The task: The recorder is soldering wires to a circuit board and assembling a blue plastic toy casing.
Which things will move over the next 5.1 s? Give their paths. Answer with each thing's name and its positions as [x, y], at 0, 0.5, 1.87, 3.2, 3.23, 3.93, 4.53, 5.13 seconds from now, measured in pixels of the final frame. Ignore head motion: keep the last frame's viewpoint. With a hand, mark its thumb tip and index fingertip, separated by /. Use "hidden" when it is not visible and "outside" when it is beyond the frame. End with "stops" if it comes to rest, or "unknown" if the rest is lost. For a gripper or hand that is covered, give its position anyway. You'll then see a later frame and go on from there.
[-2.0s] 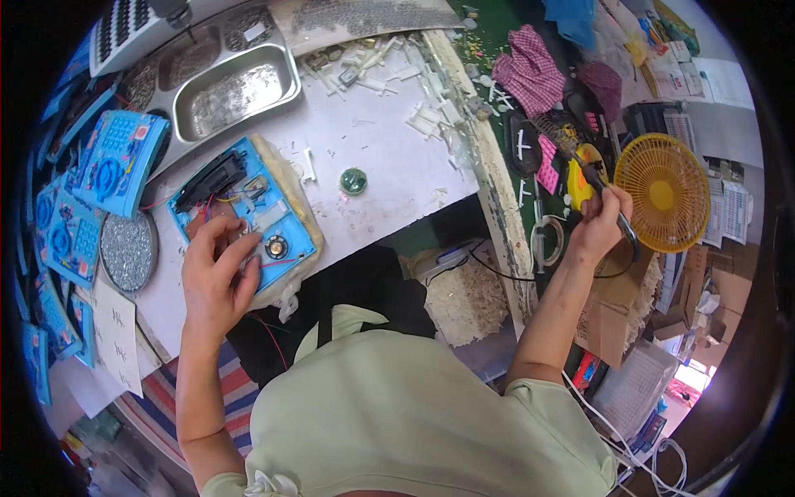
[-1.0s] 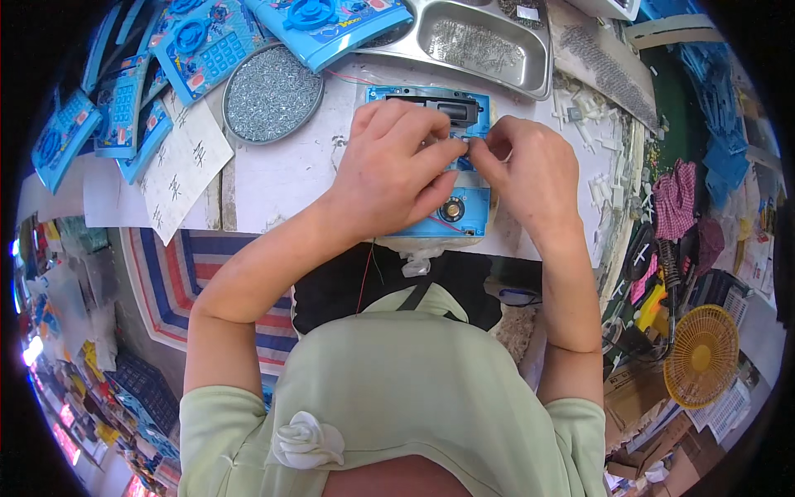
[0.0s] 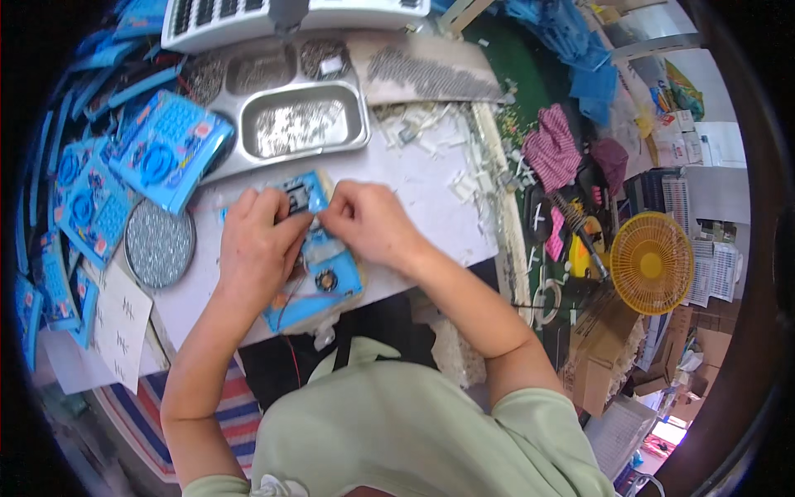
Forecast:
blue plastic back cover: hidden hidden [499, 75] [474, 168] [465, 170] [479, 149] [479, 149] [494, 147]
pink checkered cloth: [551, 148] hidden [544, 158] [618, 127] [620, 127] [621, 158] [624, 131] [618, 129]
left hand: [298, 233]/[304, 218] [292, 232]/[297, 217] [282, 236]/[284, 223] [274, 241]/[275, 231] [273, 241]/[274, 232] [276, 238]/[275, 229] [277, 238]/[278, 228] [293, 234]/[293, 214]
right hand: [323, 218]/[339, 218] [513, 11]/[541, 0] [529, 126]/[552, 106] [581, 147]/[586, 144] [576, 144]/[582, 142] [669, 148]/[668, 145] [614, 119]/[618, 122] [533, 133]/[530, 127]

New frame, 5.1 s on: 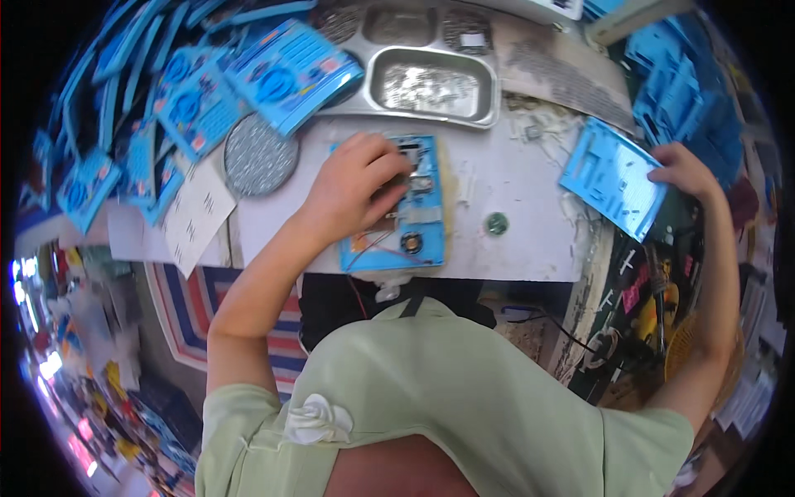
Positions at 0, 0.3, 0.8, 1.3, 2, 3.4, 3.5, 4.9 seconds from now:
blue plastic back cover: [614, 178] [654, 170] [396, 122] [261, 191] [274, 209] [541, 112] [541, 114] [399, 193]
left hand: [399, 189]/[405, 171] [418, 177]/[416, 160] [329, 213]/[370, 171] [251, 224]/[253, 189] [289, 270]/[273, 224] [223, 163]/[230, 142] [215, 171]/[222, 148] [370, 216]/[347, 157]
right hand: [654, 179]/[653, 172] [710, 173]/[711, 166] [476, 170]/[455, 142] [437, 192]/[440, 174] [433, 177]/[445, 178] [576, 176]/[575, 158] [576, 176]/[575, 158] [451, 241]/[464, 192]

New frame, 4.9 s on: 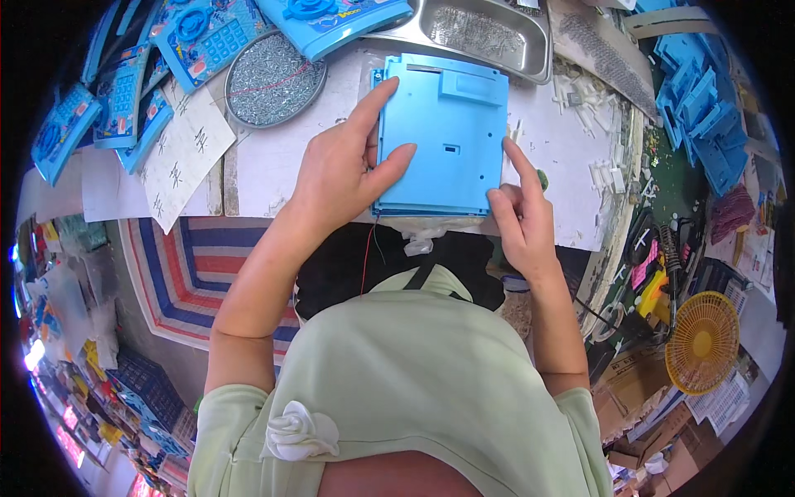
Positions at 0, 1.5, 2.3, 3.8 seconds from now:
blue plastic back cover: [442, 134] [437, 135] [427, 135] [427, 143]
blue toy phone with keypad: [333, 16] [333, 16] [333, 16] [307, 2]
left hand: [409, 154]/[389, 86] [389, 170]/[386, 110] [400, 187]/[425, 153] [240, 119]/[237, 117]
right hand: [490, 195]/[507, 145] [486, 194]/[493, 150] [490, 166]/[486, 134] [365, 63]/[358, 51]

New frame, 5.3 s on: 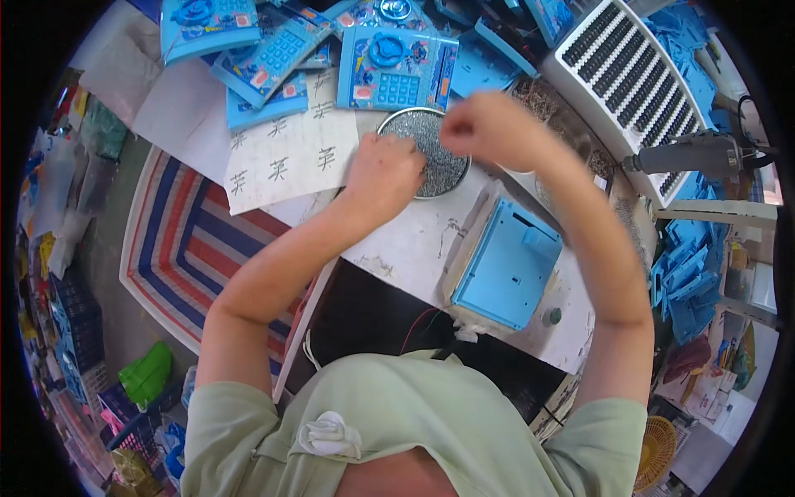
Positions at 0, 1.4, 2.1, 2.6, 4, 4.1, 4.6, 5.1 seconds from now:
gray electric screwdriver: [689, 157] [689, 157] [689, 157] hidden hidden [654, 219] [636, 343] [638, 346]
left hand: [418, 177]/[415, 170] [504, 224]/[495, 211] [426, 153]/[419, 147] [505, 296]/[521, 292] [421, 143]/[422, 133] [427, 148]/[428, 138] [508, 301]/[514, 290] [510, 307]/[515, 296]
right hand: [453, 123]/[448, 117] [564, 229]/[566, 225] [508, 162]/[509, 150] [535, 279]/[544, 274] unknown

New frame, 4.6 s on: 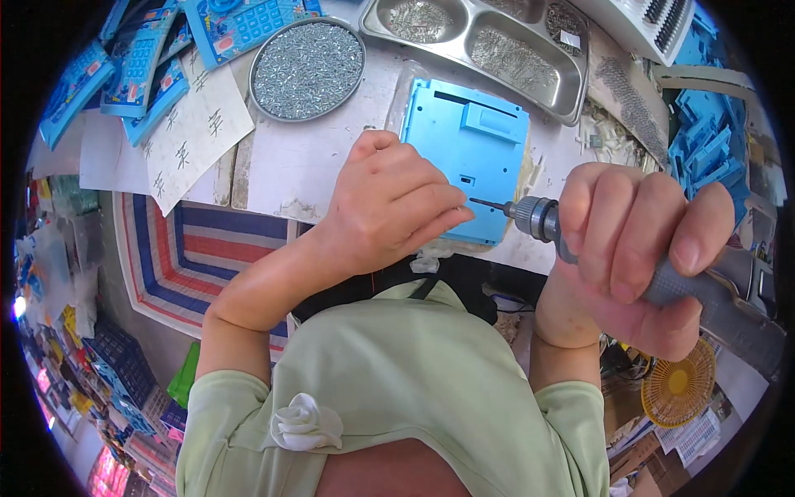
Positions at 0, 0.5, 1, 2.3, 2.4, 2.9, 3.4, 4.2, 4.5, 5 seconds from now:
gray electric screwdriver: [658, 271] [660, 280] [661, 291] [654, 323] [652, 346] [579, 342] [575, 299] [656, 124] [647, 105] [638, 186]
left hand: [457, 212]/[456, 197] [463, 221]/[459, 206] [464, 236]/[461, 214] [486, 282]/[485, 270] [484, 261]/[476, 249] [463, 205]/[449, 191] [462, 207]/[452, 193] [459, 209]/[454, 197] [461, 210]/[456, 197] [446, 187]/[442, 173]
right hand: [685, 349]/[690, 259] [668, 359]/[671, 270] [676, 372]/[690, 289] [653, 360]/[653, 303] [645, 366]/[648, 310] [520, 309]/[547, 290] [511, 278]/[537, 260] [598, 96]/[606, 104] [581, 85]/[578, 83] [647, 253]/[601, 161]

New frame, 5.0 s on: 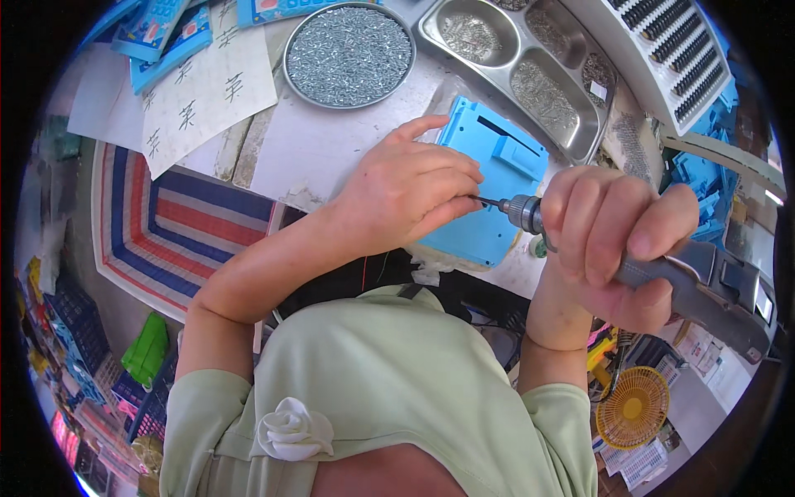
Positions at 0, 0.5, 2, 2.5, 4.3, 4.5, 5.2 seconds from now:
gray electric screwdriver: [658, 263] [656, 149] [647, 268] [614, 268] [534, 336] [500, 366] [666, 283]
left hand: [467, 208]/[468, 195] [379, 70]/[365, 53] [440, 175]/[442, 168] [423, 175]/[421, 165] [398, 231]/[430, 216] [400, 222]/[435, 213] [471, 212]/[501, 201]
right hand: [661, 316]/[645, 246] [643, 119]/[618, 91] [649, 289]/[621, 218] [619, 319]/[598, 212] [497, 356]/[505, 277] [395, 326]/[433, 286] [635, 230]/[635, 221]

